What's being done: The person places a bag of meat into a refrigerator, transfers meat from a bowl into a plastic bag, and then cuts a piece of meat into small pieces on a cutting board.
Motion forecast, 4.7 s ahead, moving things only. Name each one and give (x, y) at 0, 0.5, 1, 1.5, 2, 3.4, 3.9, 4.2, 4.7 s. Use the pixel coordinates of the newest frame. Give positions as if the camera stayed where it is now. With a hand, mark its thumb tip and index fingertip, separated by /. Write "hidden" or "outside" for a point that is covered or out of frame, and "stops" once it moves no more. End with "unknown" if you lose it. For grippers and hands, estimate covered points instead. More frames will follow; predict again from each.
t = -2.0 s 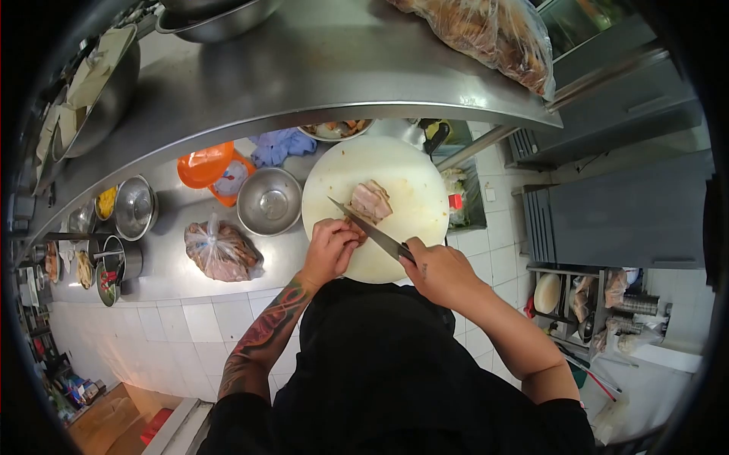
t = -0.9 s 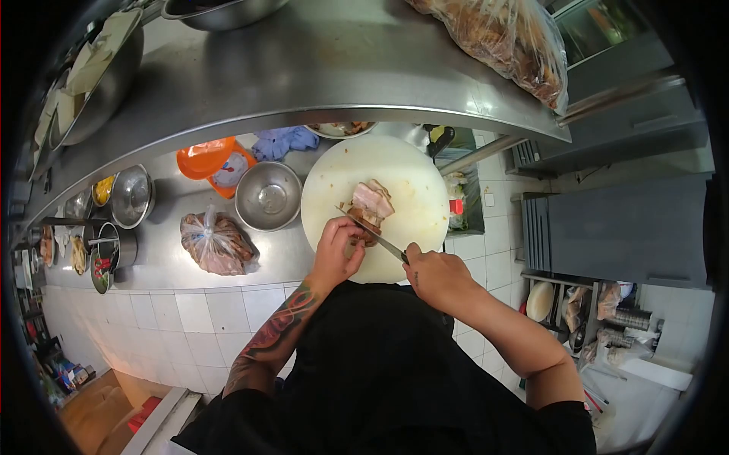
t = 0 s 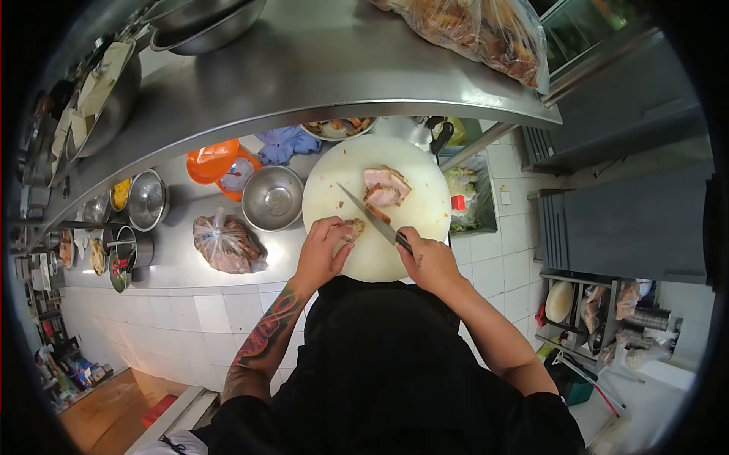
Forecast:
kitchen knife with black handle: (378, 222) (375, 237) (370, 237) (364, 238) (355, 234) (358, 265) (374, 231) (370, 238) (361, 234)
piece of cooked pork belly: (352, 229) (353, 227) (354, 229) (348, 233) (345, 235) (382, 203) (348, 236) stops
left hand: (348, 239)/(347, 225) (344, 237)/(354, 233) (341, 236)/(351, 233) (337, 237)/(349, 234) (333, 236)/(340, 233) (377, 219)/(382, 203) (345, 237)/(344, 223) (353, 246)/(358, 235) (352, 246)/(353, 236)
right hand: (403, 246)/(405, 230) (407, 264)/(413, 254) (396, 261)/(406, 254) (386, 259)/(398, 252) (377, 255)/(389, 248) (366, 274)/(370, 264) (395, 252)/(405, 246) (397, 264)/(407, 257) (387, 255)/(395, 251)

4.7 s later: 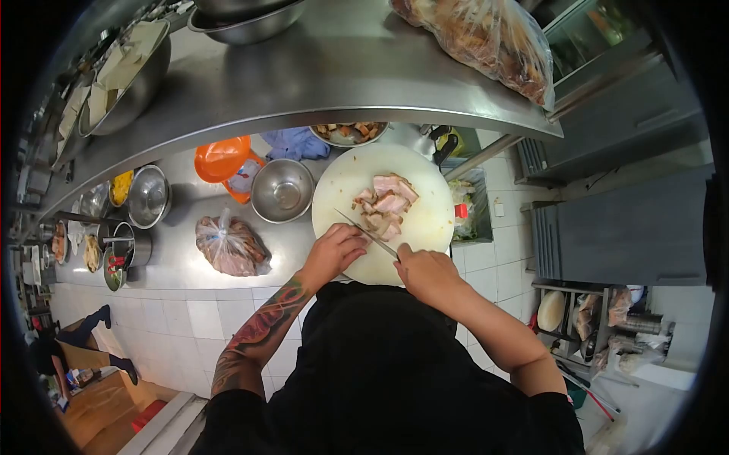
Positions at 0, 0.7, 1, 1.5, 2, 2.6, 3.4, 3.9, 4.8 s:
kitchen knife with black handle: (374, 238) (364, 231) (358, 231) (353, 232) (371, 240) (395, 238) (366, 224) (359, 222) (355, 235)
piece of cooked pork belly: (361, 239) (357, 241) (356, 241) (353, 240) (358, 239) (380, 219) (364, 233) (359, 238) (351, 237)
left hand: (361, 250)/(363, 240) (350, 247)/(356, 243) (345, 246)/(353, 243) (340, 246)/(348, 242) (347, 235)/(354, 230) (374, 218)/(372, 203) (357, 246)/(363, 235) (349, 243)/(357, 236) (336, 241)/(347, 237)
right hand: (399, 258)/(406, 254) (388, 253)/(396, 247) (382, 250)/(390, 246) (377, 251)/(386, 245) (386, 259)/(396, 251) (404, 247)/(413, 241) (392, 252)/(395, 243) (384, 245)/(391, 237) (374, 250)/(382, 247)

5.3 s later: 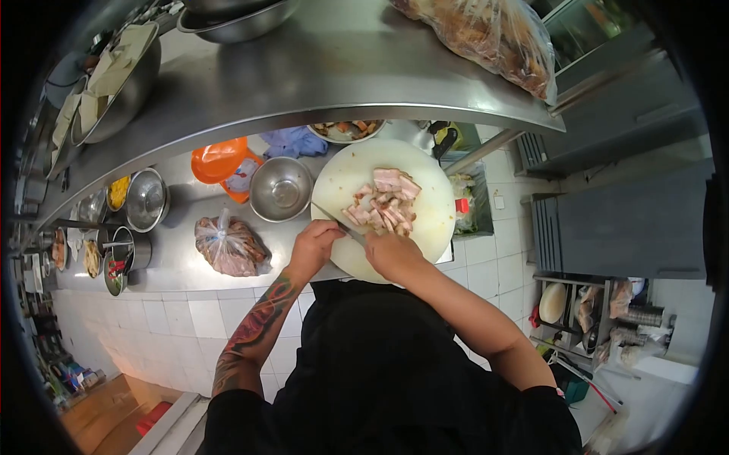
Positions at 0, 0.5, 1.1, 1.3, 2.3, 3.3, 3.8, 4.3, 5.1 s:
kitchen knife with black handle: (346, 227) (369, 244) (382, 224) (380, 225) (360, 231) (340, 221) (345, 234) (375, 230) (392, 220)
piece of cooked pork belly: (346, 231) (388, 180) (359, 237) (361, 236) (354, 240) (351, 239) (346, 237) (364, 234) (352, 207)
left hand: (333, 237)/(343, 233) (382, 180)/(385, 167) (356, 236)/(355, 217) (357, 254)/(364, 238) (346, 245)/(353, 239) (337, 244)/(345, 240) (333, 242)/(340, 239) (354, 225)/(361, 220) (357, 216)/(358, 200)
right hand: (369, 245)/(377, 241) (386, 259)/(392, 253) (399, 246)/(407, 237) (400, 248)/(406, 239) (385, 248)/(387, 240) (371, 243)/(374, 237) (368, 252)/(373, 245) (392, 256)/(398, 249) (406, 238)/(409, 229)

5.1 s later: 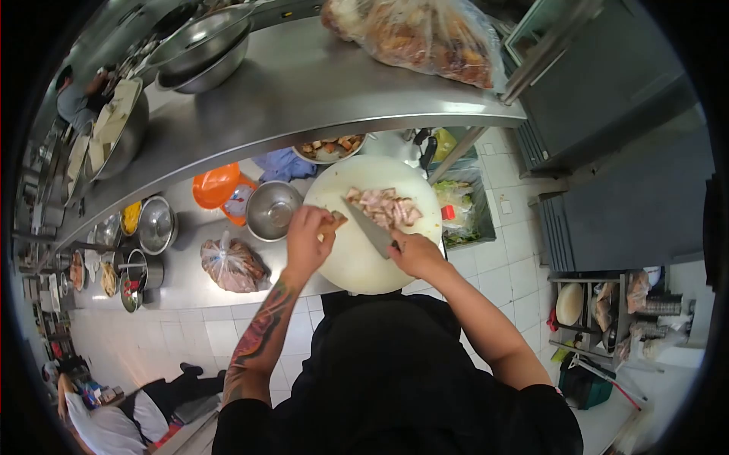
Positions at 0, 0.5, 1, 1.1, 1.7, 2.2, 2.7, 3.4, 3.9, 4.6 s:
kitchen knife with black handle: (375, 232) (354, 242) (352, 251) (354, 253) (351, 254) (347, 255) (347, 259) (400, 237) (408, 271) (341, 258)
piece of cooked pork belly: (331, 222) (340, 247) (340, 245) (340, 246) (339, 249) (337, 252) (336, 257) (346, 243) hidden hidden
pile of cut pork belly pieces: (384, 208) (384, 208) (384, 208) (384, 208) (384, 208) (384, 208) (384, 208) (384, 208) (386, 219) (340, 231)
left hand: (337, 230)/(336, 216) (341, 260)/(335, 238) (344, 265)/(342, 252) (343, 265)/(344, 253) (343, 266)/(342, 256) (339, 266)/(339, 258) (336, 266)/(337, 260) (354, 265)/(338, 236) (379, 242)/(376, 190) (355, 236)/(350, 219)
right hand: (388, 248)/(393, 240) (377, 266)/(382, 258) (381, 273)/(386, 266) (383, 276)/(387, 270) (382, 272)/(383, 266) (373, 270)/(377, 264) (370, 274)/(374, 269) (412, 265)/(420, 255) (420, 285)/(418, 292) (333, 274)/(334, 278)

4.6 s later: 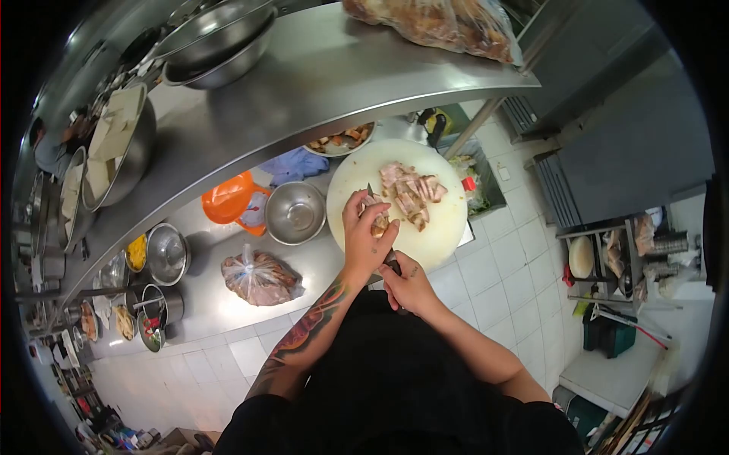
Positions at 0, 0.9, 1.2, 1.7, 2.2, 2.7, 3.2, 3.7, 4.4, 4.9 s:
kitchen knife with black handle: (384, 245) (462, 226) (427, 229) (395, 234) (416, 229) (437, 207) (386, 228) (402, 224) (442, 222) (442, 207)
pile of cut pork belly pieces: (379, 217) (418, 197) (419, 201) (381, 207) (297, 209) stops
left hand: (393, 220)/(385, 204) (414, 184)/(411, 161) (430, 209)/(423, 178) (395, 208)/(389, 193) (306, 193)/(302, 190) (436, 199)/(430, 169) (389, 201)/(382, 190) (316, 147)/(313, 140) (337, 160)/(337, 146) (394, 219)/(396, 193)
right hand: (379, 263)/(380, 266) (468, 245)/(466, 248) (425, 242)/(425, 245) (390, 256)/(391, 256) (434, 249)/(438, 258) (436, 222)/(437, 227) (381, 245)/(384, 242) (406, 252)/(406, 244) (449, 251)/(450, 248) (459, 231)/(460, 223)

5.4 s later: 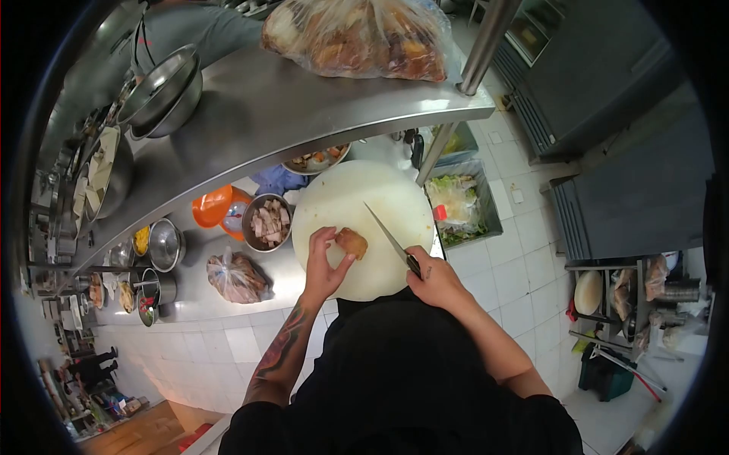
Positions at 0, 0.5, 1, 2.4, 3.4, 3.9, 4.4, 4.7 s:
kitchen knife with black handle: (395, 242) (368, 252) (350, 239) (349, 242) (360, 260) (335, 249) (320, 246) (327, 255)
brown-skinned pork chunk: (351, 242) (354, 248) (351, 245) (351, 243) (342, 250) (341, 253) stops
left hand: (352, 252)/(338, 229) (352, 252)/(350, 245) (354, 252)/(352, 246) (350, 251)/(347, 247) (346, 264)/(348, 256) (344, 269)/(345, 261) (340, 272)/(342, 265) (334, 272)/(338, 267)
right hand: (409, 269)/(411, 252) (401, 277)/(404, 262) (375, 260)/(385, 255) (375, 266)/(380, 263) (383, 280)/(390, 274) (367, 271)/(375, 266) (355, 267)/(362, 263) (360, 276)/(367, 271)

